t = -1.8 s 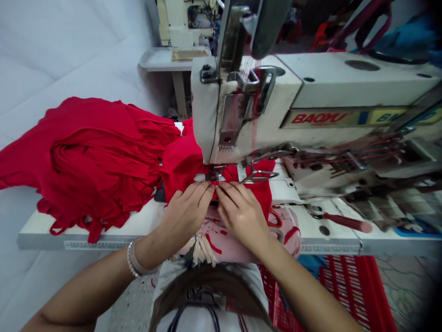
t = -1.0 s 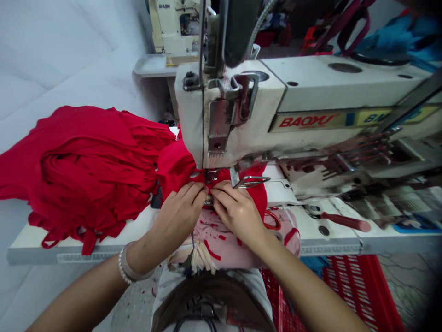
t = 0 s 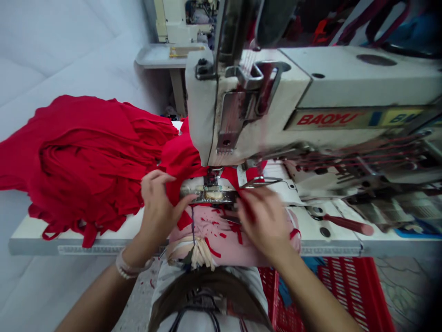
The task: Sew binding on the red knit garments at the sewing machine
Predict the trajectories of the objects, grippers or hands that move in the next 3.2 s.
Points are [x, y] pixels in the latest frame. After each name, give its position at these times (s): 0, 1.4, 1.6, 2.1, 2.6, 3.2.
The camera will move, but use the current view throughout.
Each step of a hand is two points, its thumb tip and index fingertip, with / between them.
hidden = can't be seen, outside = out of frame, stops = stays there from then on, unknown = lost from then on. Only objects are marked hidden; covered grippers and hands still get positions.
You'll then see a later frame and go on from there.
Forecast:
left hand: [191, 192]/[176, 178] [200, 203]/[209, 190] [203, 203]/[211, 190] [202, 205]/[210, 191] [202, 205]/[211, 191] [202, 197]/[209, 186]
right hand: [238, 202]/[240, 189] [225, 207]/[215, 194] [224, 202]/[216, 191] [222, 203]/[215, 192] [219, 205]/[215, 193] [217, 195]/[213, 183]

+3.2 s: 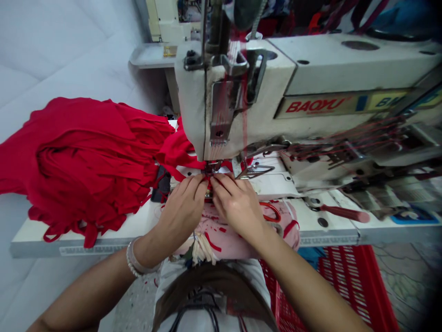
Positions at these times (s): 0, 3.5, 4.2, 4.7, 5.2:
red knit garment: hidden [187, 157] [190, 142] [185, 141] [184, 144]
left hand: [201, 194]/[207, 182] [179, 172]/[183, 155] [196, 164]/[189, 157] [190, 163]/[209, 163] [194, 168]/[215, 166]
right hand: [215, 190]/[211, 179] [282, 187]/[288, 182] [260, 209]/[280, 212] [267, 201]/[278, 209] [265, 209]/[273, 208]

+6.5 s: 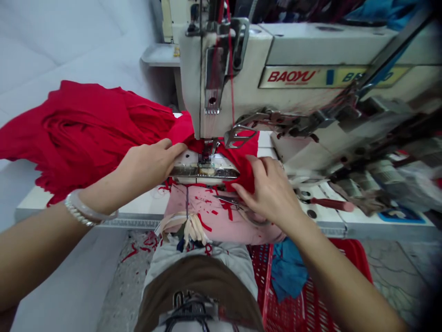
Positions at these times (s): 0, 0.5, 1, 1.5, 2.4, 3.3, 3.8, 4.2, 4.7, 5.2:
red knit garment: [185, 135] [183, 139] [182, 145] [175, 139] [175, 133] [182, 140] stops
left hand: [176, 158]/[182, 147] [189, 162]/[184, 167] [175, 152]/[172, 146] [108, 116]/[105, 116] [120, 94]/[125, 100] [196, 176]/[204, 167] [197, 179]/[205, 166] [194, 173]/[203, 163] [195, 169]/[204, 164] [197, 169]/[204, 164]
right hand: [238, 181]/[244, 161] [246, 178]/[245, 175] [250, 177]/[258, 181] [283, 180]/[289, 181] [313, 189]/[308, 191] [213, 175]/[205, 166] [212, 178]/[205, 167] [210, 172]/[205, 163] [212, 168]/[205, 163] [209, 173]/[203, 165]

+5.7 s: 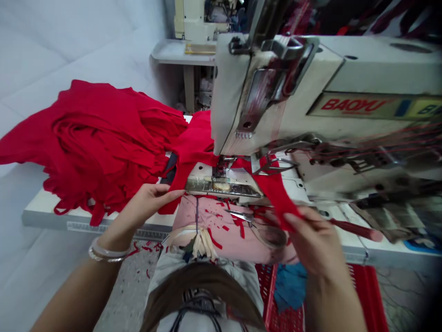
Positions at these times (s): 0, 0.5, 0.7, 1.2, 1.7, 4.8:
left hand: [182, 193]/[179, 195] [216, 170]/[212, 171] [212, 182]/[215, 182] [212, 192]/[219, 180] [209, 188]/[219, 179] [192, 159]/[185, 160]
right hand: [295, 212]/[298, 217] [224, 194]/[221, 190] [236, 193]/[230, 186] [226, 196]/[221, 183] [227, 189]/[220, 177] [276, 162]/[273, 158]

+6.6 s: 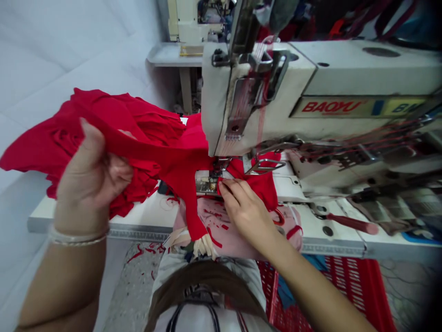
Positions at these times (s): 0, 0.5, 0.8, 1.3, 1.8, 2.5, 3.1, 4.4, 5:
red knit garment: [188, 157] [192, 152] [192, 153] [191, 155] [193, 157] [193, 157] [196, 159] [194, 146] [194, 144]
left hand: [124, 124]/[132, 139] [204, 192]/[214, 178] [209, 192]/[217, 179] [206, 190]/[215, 177] [205, 188]/[216, 178] [208, 187]/[217, 177] [157, 188]/[159, 193] [208, 193]/[217, 179] [206, 192]/[215, 179]
right hand: [229, 198]/[219, 185] [229, 196]/[223, 182] [225, 197]/[219, 183] [224, 191]/[218, 178] [225, 183]/[216, 178] [222, 185]/[217, 177] [329, 205]/[332, 209] [224, 196]/[219, 183] [223, 187]/[217, 176]

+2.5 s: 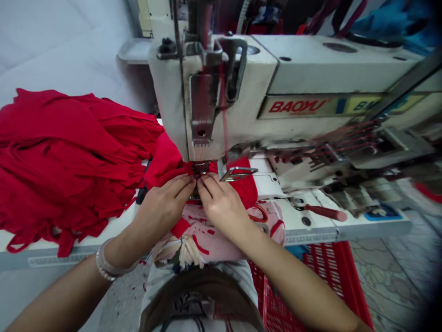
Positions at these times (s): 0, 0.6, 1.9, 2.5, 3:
red knit garment: [168, 163] [170, 165] [168, 151] stops
left hand: [186, 194]/[196, 182] [130, 201]/[134, 206] [187, 200]/[195, 185] [185, 199]/[194, 184] [186, 193]/[195, 182]
right hand: [201, 190]/[196, 182] [302, 202]/[306, 205] [204, 202]/[198, 188] [203, 193]/[196, 181] [204, 189]/[195, 181]

